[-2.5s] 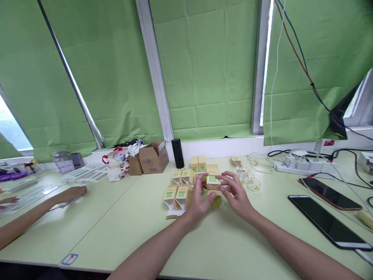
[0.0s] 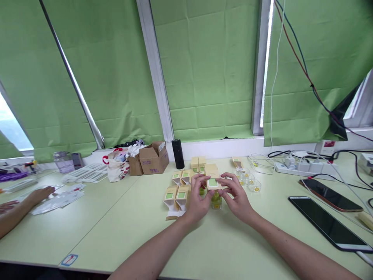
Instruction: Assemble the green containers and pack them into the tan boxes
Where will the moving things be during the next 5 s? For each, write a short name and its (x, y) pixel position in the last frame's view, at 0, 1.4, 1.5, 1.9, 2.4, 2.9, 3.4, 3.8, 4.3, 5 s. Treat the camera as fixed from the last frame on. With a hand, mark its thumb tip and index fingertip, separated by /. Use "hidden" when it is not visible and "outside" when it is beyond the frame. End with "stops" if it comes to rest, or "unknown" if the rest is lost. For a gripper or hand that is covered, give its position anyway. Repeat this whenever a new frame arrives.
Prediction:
tan box with green label: (213, 181) (208, 177) (207, 177) (202, 178) (209, 188) (216, 198) stops
assembled green container: (216, 201) (216, 201) (216, 201) (216, 201) (223, 192) (226, 190) (227, 190) (227, 189) (226, 185) (219, 181)
left hand: (214, 189)/(210, 179) (209, 185)/(203, 173) (209, 184)/(202, 172) (207, 182)/(200, 175) unknown
right hand: (220, 189)/(216, 182) (217, 197)/(213, 178) (217, 197)/(212, 180) (219, 197)/(213, 186) (227, 195)/(223, 192) (229, 193)/(226, 190) (229, 194)/(226, 190) (230, 195)/(226, 189) (230, 189)/(227, 181) (222, 185)/(219, 175)

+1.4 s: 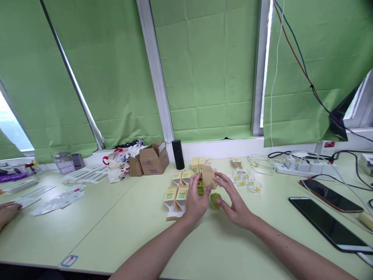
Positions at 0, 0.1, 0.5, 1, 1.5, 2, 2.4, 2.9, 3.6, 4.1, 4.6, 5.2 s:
tan box with green label: (208, 177) (207, 177) (202, 178) (209, 189) (216, 199) (218, 201) stops
assembled green container: (216, 201) (216, 201) (216, 201) (223, 193) (227, 191) (227, 191) (227, 190) (226, 186) (220, 181) (219, 185) (218, 191) (217, 194)
right hand: (217, 198)/(213, 179) (217, 198)/(212, 180) (219, 198)/(213, 187) (227, 196)/(223, 192) (230, 194)/(226, 190) (229, 194)/(226, 191) (230, 196)/(226, 190) (230, 189)/(227, 182) (222, 186)/(219, 176) (223, 188)/(217, 180) (222, 196)/(217, 189) (220, 191)/(217, 193)

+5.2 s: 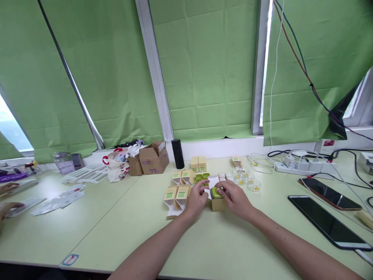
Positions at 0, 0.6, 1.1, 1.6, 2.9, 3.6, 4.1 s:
left hand: (209, 196)/(210, 182) (210, 196)/(210, 182) (207, 194)/(209, 182) (208, 188)/(209, 182) (215, 191)/(209, 183) stops
right hand: (219, 190)/(217, 192) (218, 192)/(217, 199) (225, 185)/(219, 186) (225, 184)/(223, 181) (218, 189)/(221, 182) (216, 192)/(219, 183) (216, 192)/(219, 183)

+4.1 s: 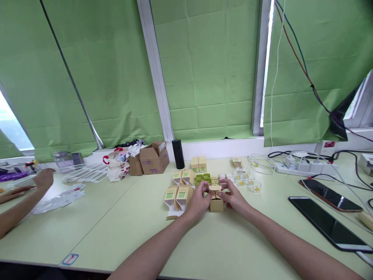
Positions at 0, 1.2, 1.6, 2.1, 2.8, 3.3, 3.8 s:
right hand: (217, 193)/(219, 183) (219, 195)/(221, 196) (220, 198)/(220, 197) (222, 201)/(220, 200) (222, 201)/(221, 202) (225, 197)/(220, 189) (229, 196)/(220, 186)

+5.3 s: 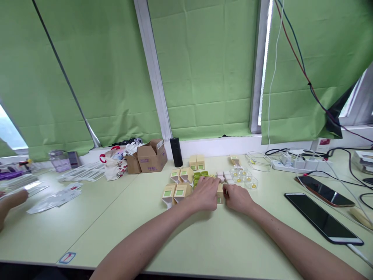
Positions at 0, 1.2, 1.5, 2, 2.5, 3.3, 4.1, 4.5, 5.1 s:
tan box with green label: (219, 194) hidden hidden hidden (208, 159) stops
left hand: (216, 198)/(222, 185) (211, 167)/(213, 161) (212, 167)/(214, 158) (218, 176)/(215, 165) (219, 167)/(215, 161) (223, 161)/(220, 158) (195, 184)/(198, 186) (194, 189)/(195, 193) (196, 192)/(202, 196)
right hand: (229, 197)/(226, 196) (229, 195)/(226, 195) (229, 197)/(226, 196) (229, 196)/(225, 195) (228, 196)/(226, 195) (229, 195)/(226, 195) (226, 195)/(224, 195) (220, 196)/(218, 191) (221, 194)/(217, 189)

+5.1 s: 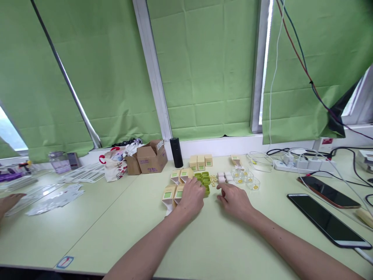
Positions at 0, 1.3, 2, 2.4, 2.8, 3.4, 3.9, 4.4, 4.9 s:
green container shell: (206, 191) (215, 185) (216, 184) (215, 183) (215, 183) (214, 184) (216, 183) (215, 185) (205, 179)
left hand: (197, 193)/(203, 198) (208, 189)/(212, 180) (209, 187)/(213, 178) (208, 187)/(213, 178) (211, 186)/(211, 180) (210, 184)/(211, 186) (209, 186)/(211, 188) (211, 191)/(214, 177) (206, 185)/(205, 174)
right hand: (222, 196)/(218, 190) (221, 189)/(218, 179) (221, 189)/(218, 179) (220, 188)/(218, 180) (220, 190)/(218, 178) (218, 190)/(216, 179) (218, 188)/(216, 179) (219, 187)/(215, 182) (220, 187)/(215, 184)

